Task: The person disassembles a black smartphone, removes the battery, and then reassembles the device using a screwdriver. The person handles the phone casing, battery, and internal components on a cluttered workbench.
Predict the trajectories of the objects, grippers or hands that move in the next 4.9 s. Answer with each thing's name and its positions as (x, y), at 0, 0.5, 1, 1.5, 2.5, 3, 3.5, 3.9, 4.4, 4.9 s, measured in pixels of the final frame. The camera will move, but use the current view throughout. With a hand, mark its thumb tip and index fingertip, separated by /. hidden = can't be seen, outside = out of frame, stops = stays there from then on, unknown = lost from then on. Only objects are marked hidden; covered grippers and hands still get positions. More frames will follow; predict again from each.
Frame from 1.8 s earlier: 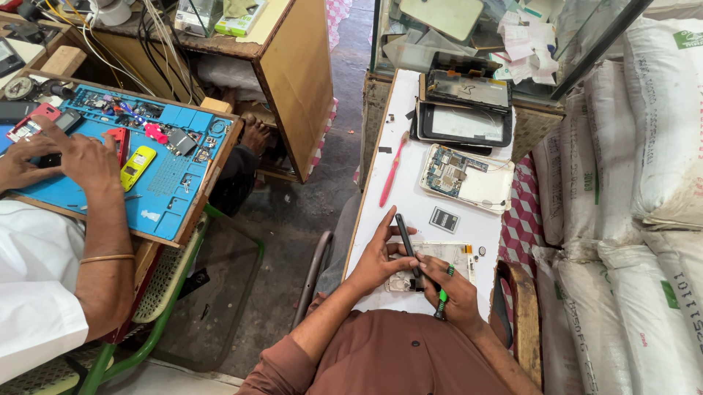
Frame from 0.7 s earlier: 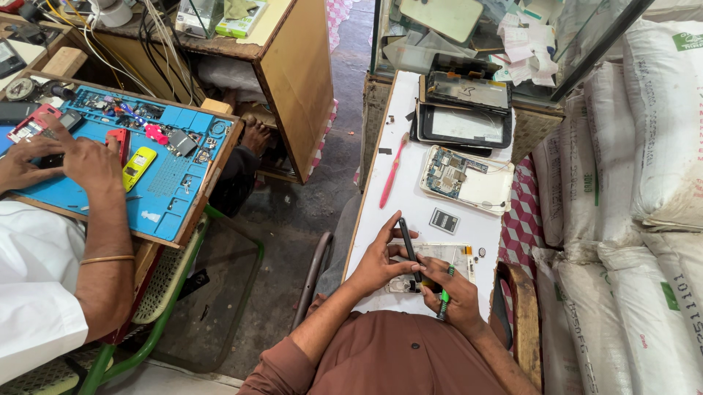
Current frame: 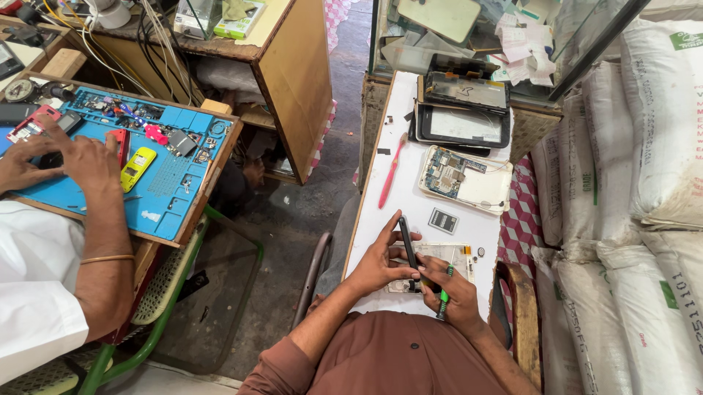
black keypad phone: (410, 251) (409, 250) (411, 252) (408, 250) (409, 248) (413, 244) (414, 240) stops
black phone back cover: hidden (411, 250) (413, 253) (410, 250) (411, 247) (415, 243) (415, 239) stops
green and black screwdriver: (445, 292) (446, 289) (447, 295) (448, 289) (446, 286) (454, 284) stops
right hand: (424, 287)/(421, 267) (425, 284)/(423, 267) (426, 283)/(425, 268) (427, 279)/(428, 268) (426, 275)/(426, 264) (432, 269)/(436, 260) (430, 269)/(435, 261) (426, 265)/(431, 257) (426, 265)/(432, 259) (430, 264)/(436, 261)

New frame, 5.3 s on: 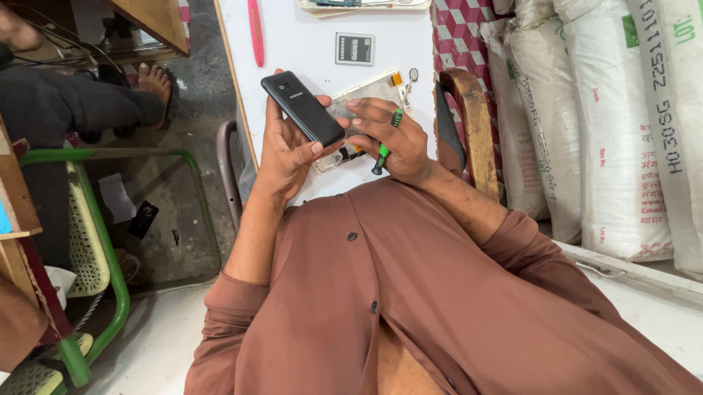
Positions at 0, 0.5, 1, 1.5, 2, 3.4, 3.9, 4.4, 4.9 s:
black keypad phone: (303, 110) (303, 112) (308, 116) (310, 119) (310, 118) (305, 114) (307, 116) (312, 123) (374, 183)
black phone back cover: (303, 109) (307, 109) (310, 111) (306, 117) (301, 117) (282, 113) (275, 112) (273, 125) (340, 170)
green and black screwdriver: (389, 137) (389, 142) (385, 143) (387, 148) (383, 148) (372, 139) (369, 137) (367, 153) (417, 177)
left hand: (324, 146)/(279, 69) (334, 151)/(276, 71) (340, 157)/(280, 71) (336, 160)/(290, 64) (335, 162)/(282, 71) (339, 158)/(263, 74) (341, 160)/(268, 76) (343, 163)/(277, 86) (383, 217)/(353, 137)
right hand: (348, 143)/(355, 119) (351, 137)/(354, 126) (355, 137)/(354, 131) (360, 141)/(352, 132) (359, 144)/(349, 133) (338, 154)/(327, 121) (334, 150)/(321, 118) (336, 152)/(329, 122) (389, 176)/(390, 150)

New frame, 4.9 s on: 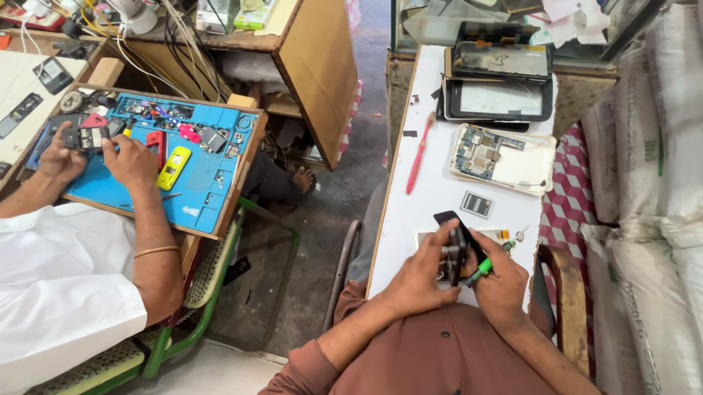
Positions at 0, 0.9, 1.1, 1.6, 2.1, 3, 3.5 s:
black keypad phone: (454, 255) (374, 195) (372, 195) (390, 197) (419, 196) (432, 201) (431, 200)
black phone back cover: (464, 235) (460, 206) (459, 208) (490, 211) stops
green and black screwdriver: (493, 259) (473, 216) (465, 215) (516, 217) (503, 245) (481, 224) (482, 225)
left hand: (454, 286)/(445, 214) (374, 197)/(380, 184) (380, 198)/(379, 184) (395, 207)/(397, 185) (405, 201)/(427, 186) (423, 213)/(427, 185) (423, 214)/(428, 191)
right hand: (467, 253)/(473, 231) (451, 207)/(450, 190) (446, 209)/(442, 193) (496, 203)/(492, 193) (487, 234)/(469, 221) (452, 222)/(454, 208) (452, 221)/(454, 207)

